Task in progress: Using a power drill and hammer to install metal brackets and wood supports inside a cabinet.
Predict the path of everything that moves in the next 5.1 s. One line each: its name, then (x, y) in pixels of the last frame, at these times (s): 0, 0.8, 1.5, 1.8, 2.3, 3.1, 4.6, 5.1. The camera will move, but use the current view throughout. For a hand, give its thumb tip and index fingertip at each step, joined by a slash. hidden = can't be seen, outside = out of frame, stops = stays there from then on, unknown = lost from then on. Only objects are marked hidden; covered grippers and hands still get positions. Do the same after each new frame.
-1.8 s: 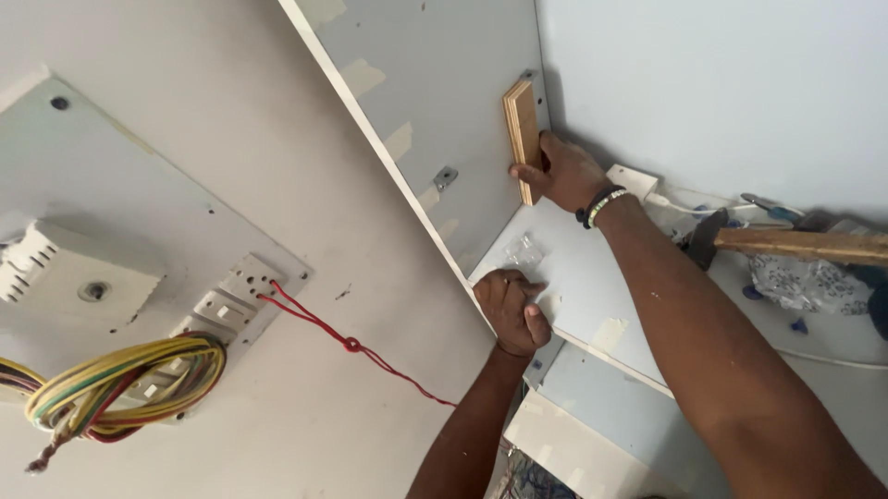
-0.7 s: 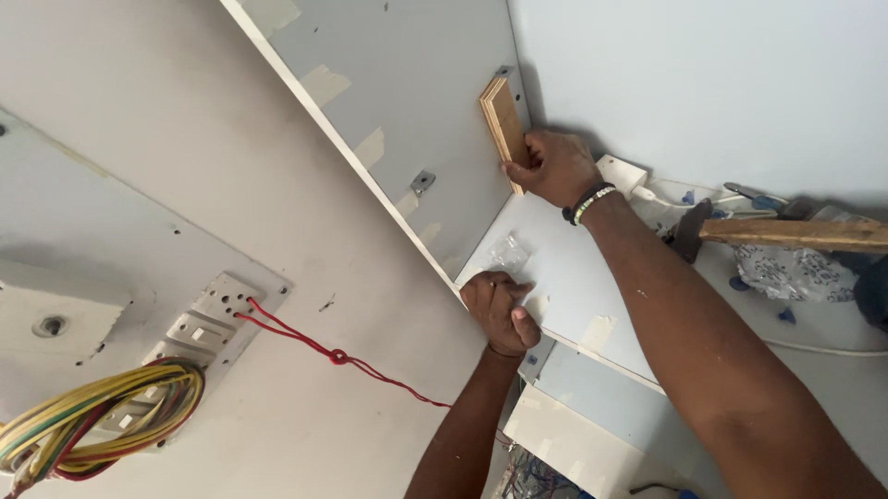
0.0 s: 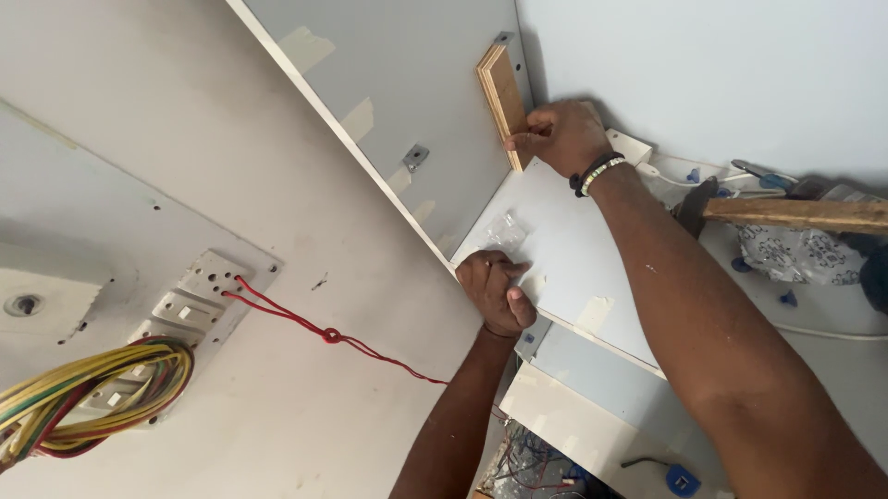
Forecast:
plywood block: (505, 105) (504, 107) (588, 164) (655, 316) (596, 222) (368, 58) (373, 41) (372, 66)
left hand: (516, 284)/(525, 266) (518, 285)/(525, 269) (520, 279)/(512, 268) (550, 385)/(565, 355) (513, 375)/(504, 348) outside outside outside
right hand: (503, 146)/(536, 141) (502, 147)/(534, 149) (593, 191)/(601, 183) (677, 336)/(622, 304) (548, 273)/(563, 258) (391, 123)/(417, 97) unknown

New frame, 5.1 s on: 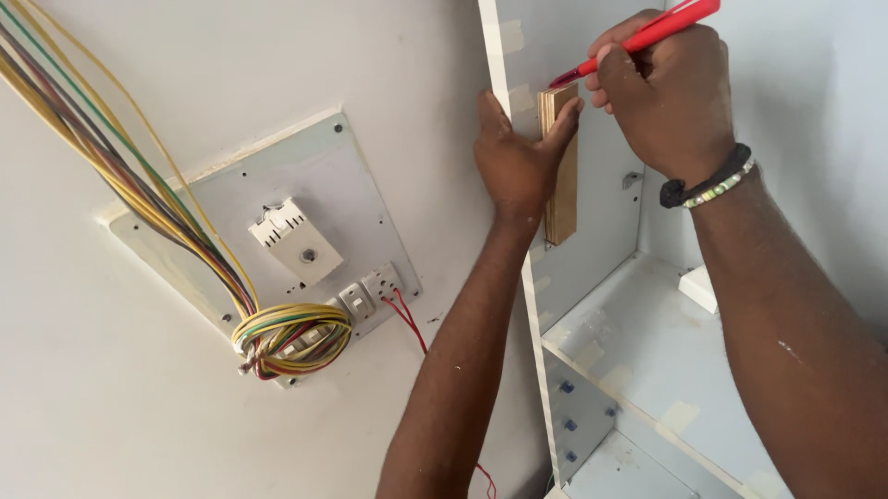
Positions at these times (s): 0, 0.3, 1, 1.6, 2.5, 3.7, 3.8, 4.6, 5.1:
plywood block: (562, 166) (564, 169) (567, 176) (592, 131) (696, 101) (647, 94) (663, 102) (669, 91) (663, 98)
red pen: (635, 42) (636, 42) (638, 55) (622, 147) (736, 111) (679, 133) (680, 139) (682, 133) (703, 117)
left hand: (580, 101)/(516, 104) (582, 102)/(518, 104) (584, 109)/(520, 112) (600, 99)/(529, 102) (513, 108)/(523, 116) (658, 134)/(681, 96) (646, 89)/(674, 34) (657, 85)/(678, 41) (662, 116)/(667, 65)
right hand: (613, 46)/(596, 59) (614, 45)/(595, 63) (630, 46)/(608, 60) (598, 170)/(620, 133) (675, 125)/(707, 97) (639, 141)/(665, 141) (639, 142)/(665, 148) (647, 138)/(671, 138) (685, 135)/(688, 125)

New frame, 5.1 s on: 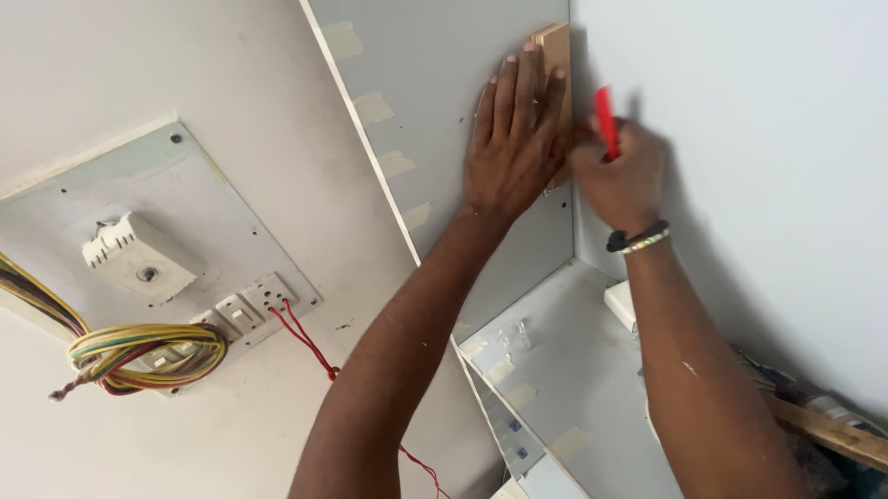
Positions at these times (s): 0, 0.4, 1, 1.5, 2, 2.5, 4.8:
plywood block: (558, 104) (565, 102) (570, 99) (565, 94) (568, 103) (560, 109) (603, 377)
red pen: (608, 125) (781, 91) (759, 69) (722, 67) (708, 71) (585, 11) hidden
left hand: (563, 123)/(554, 67) (553, 140)/(563, 65) (561, 143)/(564, 63) (554, 140)/(561, 59) (555, 139)/(563, 59) (550, 148)/(554, 71) (577, 354)/(554, 329)
right hand: (588, 144)/(593, 132) (768, 77)/(710, 94) (731, 52)/(697, 70) (705, 64)/(682, 49) (691, 61)/(680, 56) outside/(598, 9) unknown

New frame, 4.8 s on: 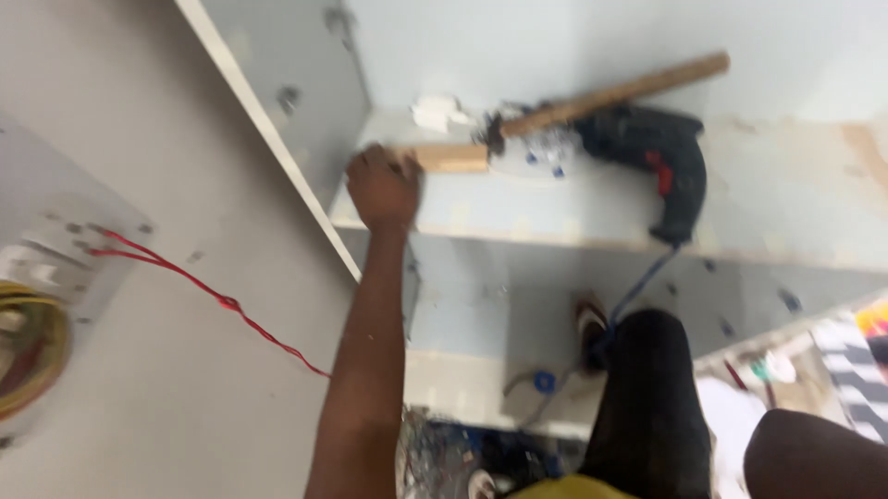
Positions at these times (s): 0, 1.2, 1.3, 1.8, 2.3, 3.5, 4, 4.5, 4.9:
dark corded power drill: (652, 150) (652, 150) (652, 150) (652, 150) (652, 150) (660, 152) (671, 173) (682, 194) (670, 159)
left hand: (410, 155)/(382, 150) (400, 164)/(391, 161) (401, 168)/(390, 162) (417, 153)/(403, 146) (422, 168)/(397, 165) (400, 155)/(372, 152) unknown

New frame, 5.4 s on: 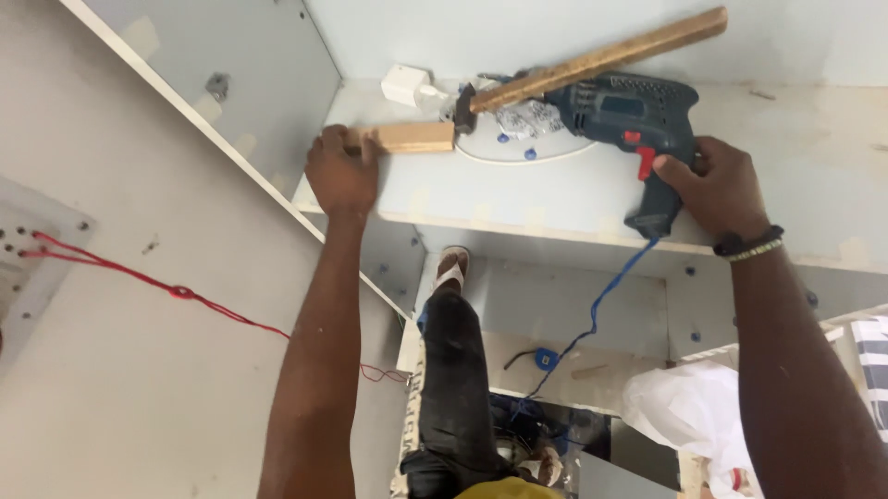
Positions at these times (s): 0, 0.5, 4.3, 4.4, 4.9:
dark corded power drill: (634, 122) (634, 128) (745, 359) (746, 361) (710, 322)
left hand: (371, 134)/(344, 133) (387, 147)/(361, 132) (581, 111)/(580, 105) (580, 109)/(580, 103) (584, 95)/(596, 94)
right hand: (660, 162)/(677, 156) (638, 175)/(658, 165) unknown

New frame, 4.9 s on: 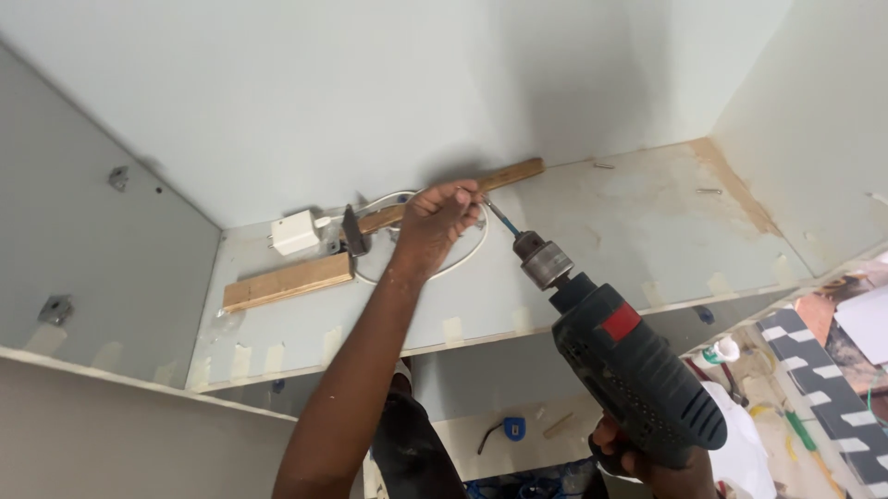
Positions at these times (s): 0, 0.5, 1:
right hand: (627, 454)/(623, 394) (628, 447)/(616, 394) (622, 436)/(626, 361)

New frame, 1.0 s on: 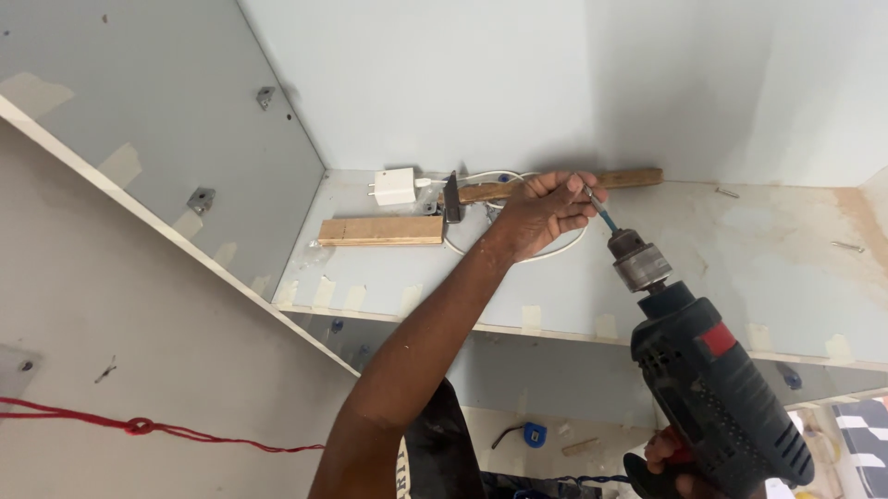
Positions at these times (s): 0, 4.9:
left hand: (575, 182)/(591, 184) outside

